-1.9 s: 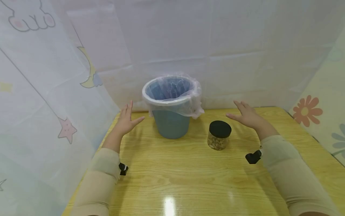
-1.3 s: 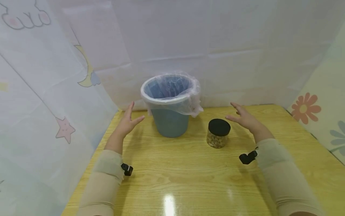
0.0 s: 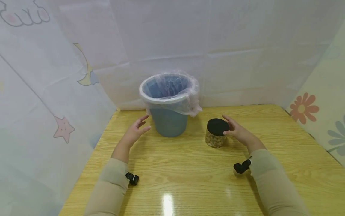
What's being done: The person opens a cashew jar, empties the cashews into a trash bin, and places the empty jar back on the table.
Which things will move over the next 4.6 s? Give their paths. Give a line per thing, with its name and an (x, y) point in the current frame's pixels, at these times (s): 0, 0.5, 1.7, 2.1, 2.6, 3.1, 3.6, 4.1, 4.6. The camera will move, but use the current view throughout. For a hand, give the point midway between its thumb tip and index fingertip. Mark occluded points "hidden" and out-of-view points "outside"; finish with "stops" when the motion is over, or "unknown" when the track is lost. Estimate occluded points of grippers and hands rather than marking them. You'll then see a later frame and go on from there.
clear plastic jar of cashews: (216, 137) (216, 137) (216, 136) (218, 134) (216, 132) (213, 132) (210, 132) (206, 134) (203, 135)
black round jar lid: (218, 127) (218, 127) (219, 124) (220, 122) (218, 119) (215, 119) (212, 120) (208, 121) (205, 122)
left hand: (152, 121) (156, 122) (157, 124) (156, 124) (159, 124) (160, 125) (164, 127) (174, 126) (188, 127)
right hand: (227, 124) (222, 130) (223, 129) (224, 126) (223, 124) (219, 124) (216, 124) (213, 126) (208, 127)

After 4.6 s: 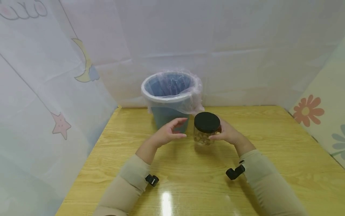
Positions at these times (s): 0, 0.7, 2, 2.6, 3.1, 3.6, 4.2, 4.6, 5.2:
clear plastic jar of cashews: (205, 135) (201, 137) (198, 140) (197, 138) (197, 135) (201, 130) (202, 128) (204, 129) (205, 128)
black round jar lid: (207, 122) (202, 123) (198, 127) (196, 124) (196, 120) (200, 114) stops
left hand: (190, 127) (196, 123) (202, 126) (201, 123) (202, 118) (204, 111) (204, 109) (203, 110) (200, 112)
right hand: (211, 127) (206, 128) (203, 131) (205, 129) (206, 129) (209, 131) (210, 127) stops

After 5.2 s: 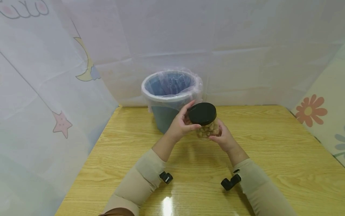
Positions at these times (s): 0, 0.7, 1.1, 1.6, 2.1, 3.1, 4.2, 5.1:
clear plastic jar of cashews: (205, 128) (206, 131) (204, 133) (203, 134) (202, 135) (202, 132) (201, 133) (199, 134)
black round jar lid: (202, 113) (200, 118) (197, 121) (195, 122) (195, 123) (195, 120) (194, 121) (192, 121)
left hand: (200, 112) (195, 116) (194, 119) (196, 121) (198, 122) (199, 119) (192, 116) (194, 118)
right hand: (212, 127) (213, 129) (210, 132) (208, 133) (208, 134) stops

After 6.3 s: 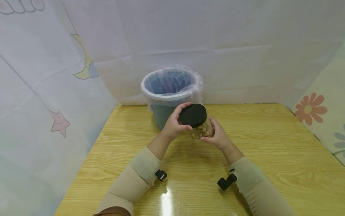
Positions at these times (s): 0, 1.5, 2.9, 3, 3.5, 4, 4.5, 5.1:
clear plastic jar of cashews: (199, 128) (200, 131) (203, 131) (203, 131) (202, 136) (200, 135) (199, 130) (201, 129)
black round jar lid: (192, 116) (192, 118) (195, 119) (196, 120) (191, 128) (190, 125) (190, 120) (192, 119)
left hand: (194, 114) (194, 118) (195, 118) (194, 119) (193, 126) (192, 124) (193, 120) (192, 117)
right hand: (204, 128) (205, 130) (209, 129) (209, 131) (207, 136) (205, 134) (205, 131) (207, 130)

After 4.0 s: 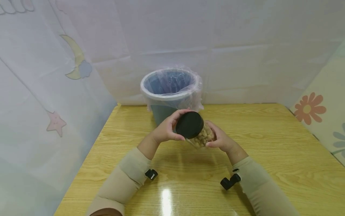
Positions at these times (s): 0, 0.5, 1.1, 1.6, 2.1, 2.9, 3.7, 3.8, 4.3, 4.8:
clear plastic jar of cashews: (199, 134) (199, 130) (201, 129) (200, 133) (199, 132) (200, 127) (199, 131) (199, 132) (199, 136) (197, 131)
black round jar lid: (190, 125) (190, 120) (191, 119) (190, 124) (189, 123) (190, 117) (190, 122) (189, 123) (188, 125) (188, 120)
left hand: (191, 124) (193, 120) (191, 117) (190, 121) (191, 122) (192, 116) (187, 118) (187, 119) (190, 124) (189, 119)

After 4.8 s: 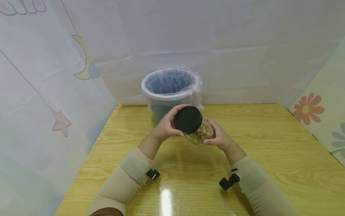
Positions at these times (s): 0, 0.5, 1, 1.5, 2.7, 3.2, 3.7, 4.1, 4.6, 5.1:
clear plastic jar of cashews: (198, 131) (199, 129) (199, 129) (199, 128) (206, 121) (210, 119) (210, 117) (212, 116) (213, 116) (213, 114)
black round jar lid: (188, 120) (188, 118) (188, 118) (187, 116) (179, 118) (178, 121) (184, 132) (186, 135) (185, 137) (185, 140)
left hand: (189, 119) (189, 117) (190, 118) (189, 116) (181, 117) (181, 120) (188, 133) (189, 136) (189, 137) (189, 141)
right hand: (204, 131) (204, 129) (204, 129) (204, 130) (213, 124) (217, 120) (219, 118) (220, 118) stops

